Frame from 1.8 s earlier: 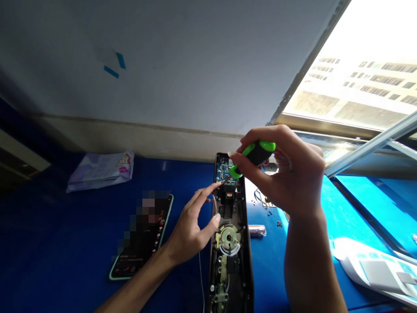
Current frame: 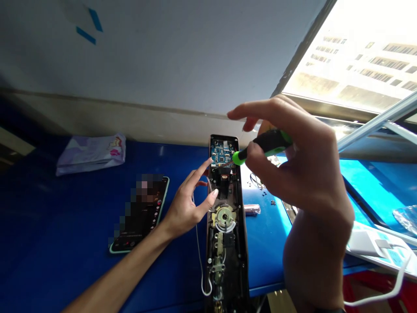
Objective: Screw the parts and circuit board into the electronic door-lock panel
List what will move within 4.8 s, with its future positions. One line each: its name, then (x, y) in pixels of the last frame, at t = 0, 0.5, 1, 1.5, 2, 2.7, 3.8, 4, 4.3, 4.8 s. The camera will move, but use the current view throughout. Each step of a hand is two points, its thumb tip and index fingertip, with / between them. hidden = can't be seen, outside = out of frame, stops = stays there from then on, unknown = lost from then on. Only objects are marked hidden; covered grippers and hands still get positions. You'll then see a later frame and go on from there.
green and black screwdriver: (259, 146) (262, 148) (263, 146) (263, 145) (263, 143) (261, 143) (260, 149) (259, 146) (262, 144) (280, 137)
left hand: (216, 191)/(211, 159) (216, 191)/(211, 159) (216, 191)/(212, 159) (216, 191)/(212, 159) (215, 186)/(212, 160) (214, 186)/(211, 159) (213, 186)/(212, 161) (213, 185)/(212, 161) (213, 185)/(214, 163) (214, 187)/(217, 178)
right hand: (252, 145)/(229, 121) (256, 145)/(235, 125) (254, 145)/(234, 120) (253, 144)/(233, 114) (257, 141)/(235, 116) (240, 142)/(237, 127) (240, 147)/(234, 145) (247, 151)/(233, 129) (252, 144)/(237, 128) (269, 142)/(267, 114)

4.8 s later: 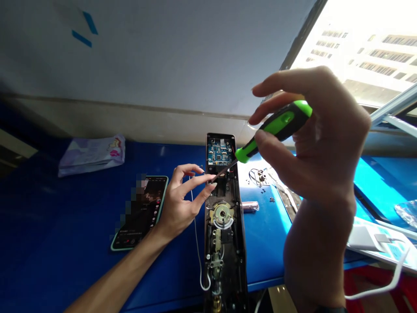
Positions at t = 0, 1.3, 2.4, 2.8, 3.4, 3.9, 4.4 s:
green and black screwdriver: (268, 133) (333, 153) (332, 147) (309, 133) (234, 136) (233, 138) (234, 143)
small black screw: hidden hidden hidden (253, 175) (215, 168) (214, 171) (213, 172)
left hand: (212, 184)/(214, 176) (250, 169)/(251, 176) (256, 168)/(257, 171) (218, 174)/(227, 160) (208, 187)/(214, 169) (209, 190)/(215, 174) (209, 188)/(214, 173)
right hand: (260, 138)/(253, 110) (327, 152)/(312, 132) (317, 148)/(310, 126) (286, 138)/(300, 102) (220, 142)/(218, 126) (218, 145)/(213, 129) (217, 148)/(215, 139)

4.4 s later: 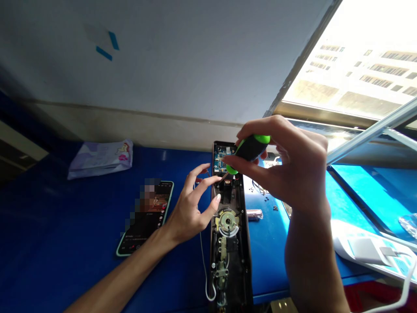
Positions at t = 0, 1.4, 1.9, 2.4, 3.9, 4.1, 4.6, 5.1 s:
green and black screwdriver: (246, 154) (246, 160) (246, 162) (251, 161) (243, 162) (248, 163) (257, 166) (261, 165)
left hand: (216, 195)/(221, 180) (217, 196)/(222, 182) (217, 196)/(222, 182) (217, 196)/(223, 180) (216, 192)/(211, 168) (217, 194)/(214, 169) (220, 198)/(222, 177) (220, 197)/(220, 176)
right hand: (230, 158)/(229, 150) (233, 164)/(222, 154) (237, 168)/(224, 154) (239, 161)/(233, 157) (213, 158)/(226, 158) (210, 160)/(228, 157) (225, 160)/(228, 152) (235, 154)/(235, 159)

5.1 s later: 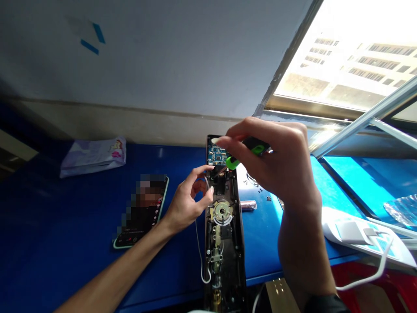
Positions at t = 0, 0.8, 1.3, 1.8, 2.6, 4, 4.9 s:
green and black screwdriver: (246, 152) (242, 157) (235, 162) (242, 157) (244, 157) (254, 155) (254, 155)
right hand: (221, 143)/(222, 148) (230, 153)/(201, 133) (219, 160)/(190, 149) (225, 153)/(218, 157) (234, 167)/(208, 148) (228, 151)/(227, 155) (227, 156)/(227, 158)

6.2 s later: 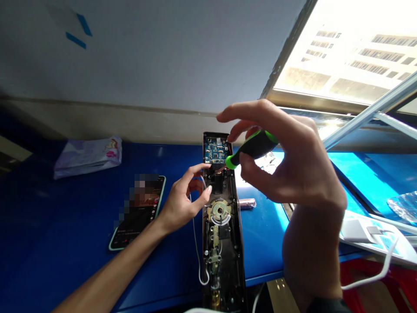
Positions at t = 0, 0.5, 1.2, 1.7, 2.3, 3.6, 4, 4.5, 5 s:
green and black screwdriver: (250, 149) (249, 148) (247, 151) (248, 153) (246, 151) (265, 139) (285, 139) (310, 148) (322, 149)
left hand: (211, 188)/(209, 167) (211, 188)/(209, 166) (211, 188)/(210, 167) (210, 189)/(210, 167) (210, 189)/(210, 167) (210, 185)/(208, 170) (211, 187)/(214, 186) (262, 172)/(260, 183) (245, 170)/(248, 177)
right hand: (239, 159)/(213, 130) (236, 159)/(210, 133) (220, 152)/(215, 146) (217, 155)/(220, 152) (226, 154)/(219, 156) (257, 156)/(241, 122) (269, 151)/(270, 113) (303, 151)/(291, 131) (312, 152)/(301, 137)

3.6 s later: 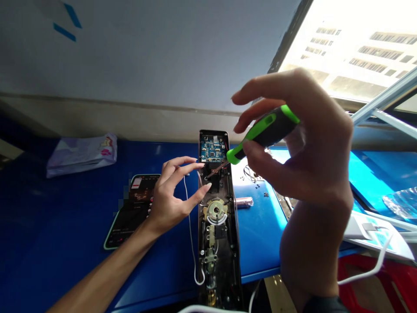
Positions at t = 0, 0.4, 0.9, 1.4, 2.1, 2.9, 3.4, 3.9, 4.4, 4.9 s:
green and black screwdriver: (259, 136) (279, 135) (307, 146) (319, 147) (318, 147) (289, 125) (258, 122) (254, 127) (266, 129) hidden
small black screw: hidden hidden hidden hidden hidden (245, 160) (229, 146) (230, 150) (231, 156) hidden
left hand: (207, 183)/(204, 168) (207, 185)/(210, 185) (259, 171)/(256, 181) (243, 168)/(246, 175) (242, 173)/(247, 180) (215, 167)/(219, 153) (210, 175)/(215, 158) (210, 173)/(210, 155) stops
right hand: (251, 153)/(233, 118) (263, 149)/(263, 108) (300, 149)/(288, 129) (309, 150)/(298, 135) (308, 151)/(297, 133) (271, 132)/(267, 108) (248, 127)/(237, 112) (236, 116)/(228, 114) (248, 117)/(240, 119) unknown

